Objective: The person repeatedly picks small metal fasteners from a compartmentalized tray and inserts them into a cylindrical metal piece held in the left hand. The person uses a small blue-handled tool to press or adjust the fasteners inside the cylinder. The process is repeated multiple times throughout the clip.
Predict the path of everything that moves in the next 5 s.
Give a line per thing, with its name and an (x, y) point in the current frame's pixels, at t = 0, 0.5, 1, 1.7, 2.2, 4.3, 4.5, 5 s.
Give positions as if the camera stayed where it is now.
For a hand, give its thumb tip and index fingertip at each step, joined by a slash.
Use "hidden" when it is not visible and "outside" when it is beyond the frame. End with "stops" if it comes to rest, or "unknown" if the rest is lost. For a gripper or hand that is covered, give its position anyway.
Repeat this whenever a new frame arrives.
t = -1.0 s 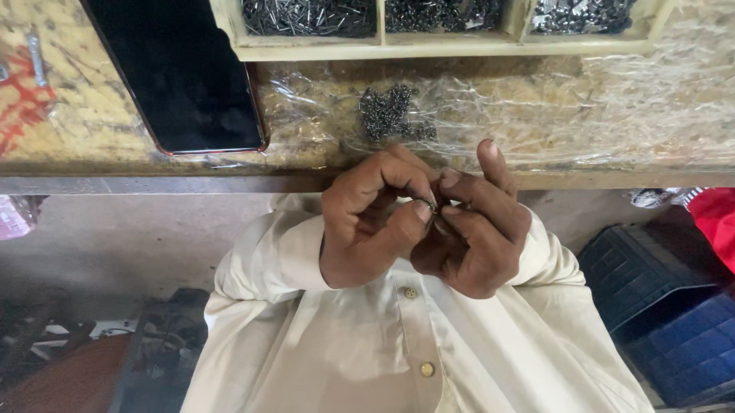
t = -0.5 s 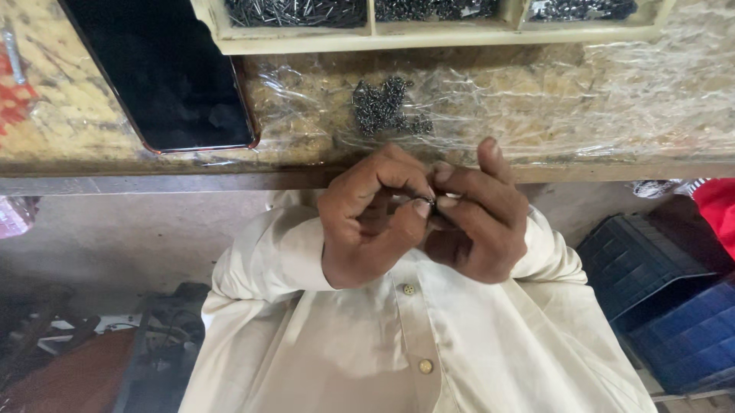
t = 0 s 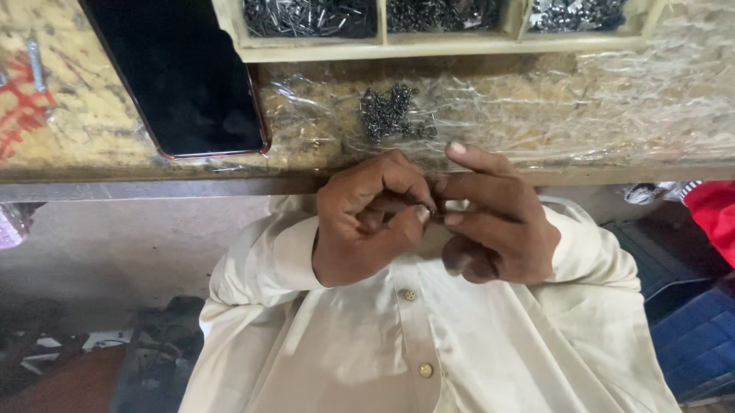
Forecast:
small cylindrical metal core: (432, 212) (415, 193) (416, 182) (393, 188) (417, 198) (414, 176) (406, 218) (425, 233)
left hand: (409, 209)/(412, 205) (401, 198)/(403, 185) (415, 193)/(416, 178) (402, 190)/(406, 184) (405, 200)/(407, 196) (409, 189)/(412, 176) (398, 222)/(401, 218) (411, 229)/(416, 224)
right hand: (463, 221)/(476, 205) (403, 52)/(384, 6) (408, 30)/(389, 4) (490, 132)/(461, 123) (451, 196)/(455, 199) unknown

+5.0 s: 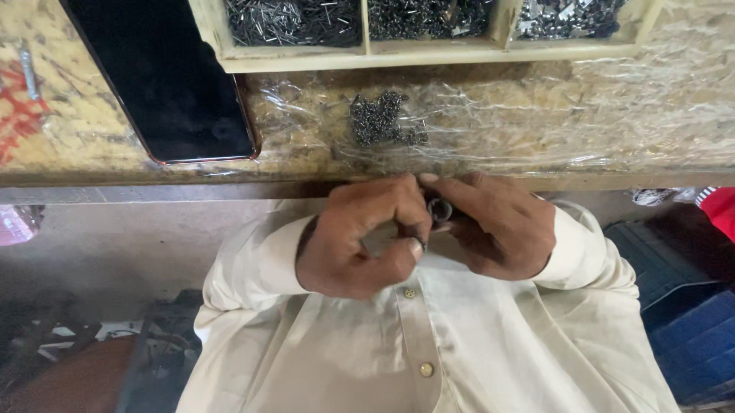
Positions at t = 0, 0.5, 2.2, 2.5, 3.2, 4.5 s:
hollow silver metal cylinder: (440, 210) (435, 239) hidden hidden hidden hidden
left hand: (404, 234)/(408, 230) (411, 248)/(402, 240) (411, 211)/(416, 204) (412, 209)/(416, 203) (417, 205)/(419, 200) (401, 223)/(412, 196)
right hand: (452, 214)/(453, 174) (451, 240)/(438, 212) unknown

